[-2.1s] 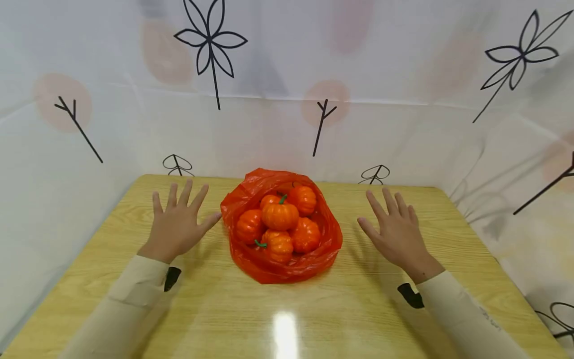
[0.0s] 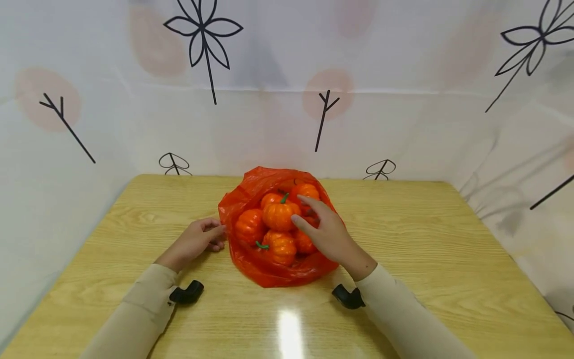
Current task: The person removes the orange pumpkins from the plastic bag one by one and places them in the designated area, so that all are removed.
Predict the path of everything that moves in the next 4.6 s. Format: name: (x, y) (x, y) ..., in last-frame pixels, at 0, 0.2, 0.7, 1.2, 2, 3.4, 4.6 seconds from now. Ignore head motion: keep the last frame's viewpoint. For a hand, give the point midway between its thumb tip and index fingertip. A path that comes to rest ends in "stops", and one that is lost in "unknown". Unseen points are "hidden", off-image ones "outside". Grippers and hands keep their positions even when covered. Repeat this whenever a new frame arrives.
small orange pumpkin with green stem: (282, 214) (282, 214) (279, 216) (279, 214) (306, 211) (339, 197) (347, 204)
red plastic bag: (282, 228) (281, 229) (279, 230) (272, 230) stops
left hand: (234, 230) (233, 231) (230, 232) (220, 230) stops
right hand: (301, 208) (300, 209) (295, 213) (294, 214) (323, 214) (356, 200) (362, 205)

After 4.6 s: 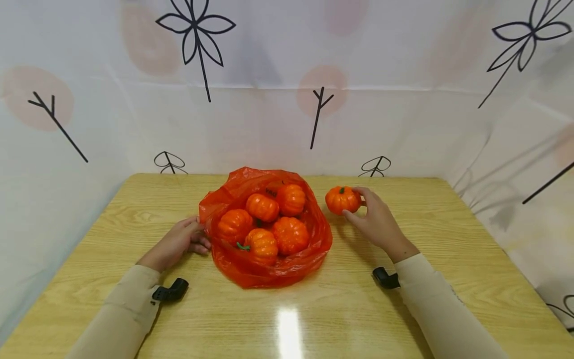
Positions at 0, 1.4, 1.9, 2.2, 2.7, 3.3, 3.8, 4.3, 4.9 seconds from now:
right hand: (356, 201) (357, 208) (356, 210) (356, 210) (356, 210) (356, 205) (357, 200) (351, 201) (337, 209)

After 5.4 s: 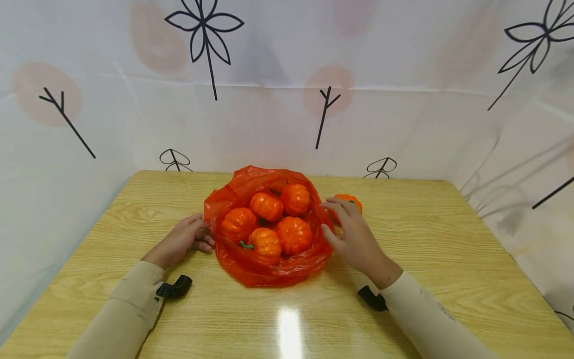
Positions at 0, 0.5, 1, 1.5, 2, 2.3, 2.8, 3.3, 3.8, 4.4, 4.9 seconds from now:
right hand: (330, 217) (316, 224) (300, 228) (283, 235) (275, 246) (274, 250) (274, 253) stops

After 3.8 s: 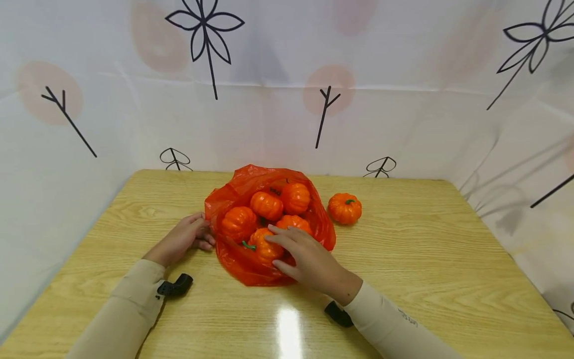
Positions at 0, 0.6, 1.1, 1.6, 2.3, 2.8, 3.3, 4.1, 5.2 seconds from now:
small orange pumpkin with green stem: (266, 245) (266, 246) (267, 245) (268, 243) (272, 231) (283, 225) (302, 212) (329, 196) (356, 183)
right hand: (276, 253) (277, 254) (277, 254) (280, 249) (286, 238) (300, 232) (319, 223) (346, 205) (373, 188)

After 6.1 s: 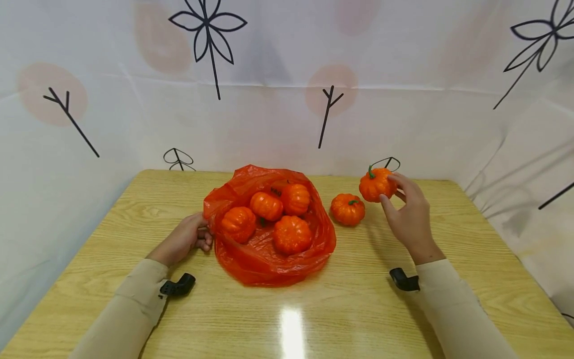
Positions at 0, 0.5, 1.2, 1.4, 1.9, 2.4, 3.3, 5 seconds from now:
small orange pumpkin with green stem: (378, 185) (380, 191) (380, 196) (380, 198) (380, 203) (380, 204) stops
right hand: (394, 187) (396, 190) (397, 195) (397, 196) (397, 198) (397, 202) (398, 207) (400, 196)

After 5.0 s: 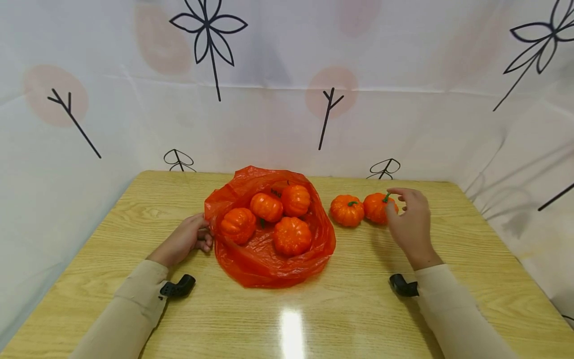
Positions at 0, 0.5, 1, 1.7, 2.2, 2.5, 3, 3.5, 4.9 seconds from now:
right hand: (400, 197) (381, 198) (361, 200) (332, 204) (312, 211) (306, 219) (303, 224) stops

